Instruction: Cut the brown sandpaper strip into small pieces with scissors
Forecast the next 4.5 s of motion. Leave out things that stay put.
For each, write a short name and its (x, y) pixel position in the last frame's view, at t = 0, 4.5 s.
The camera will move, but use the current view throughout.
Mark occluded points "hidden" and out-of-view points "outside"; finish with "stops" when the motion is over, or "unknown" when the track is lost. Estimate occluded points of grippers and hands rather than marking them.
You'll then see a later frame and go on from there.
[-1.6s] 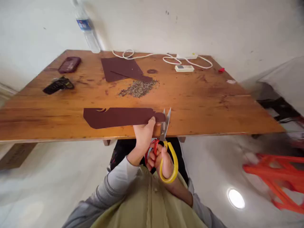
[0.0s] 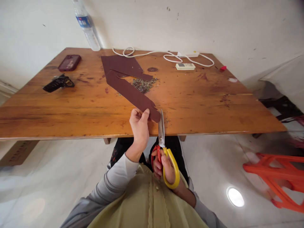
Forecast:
brown sandpaper strip: (133, 95) (130, 107)

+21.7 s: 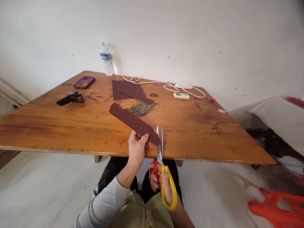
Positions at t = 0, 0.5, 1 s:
brown sandpaper strip: (134, 124) (135, 121) (137, 117)

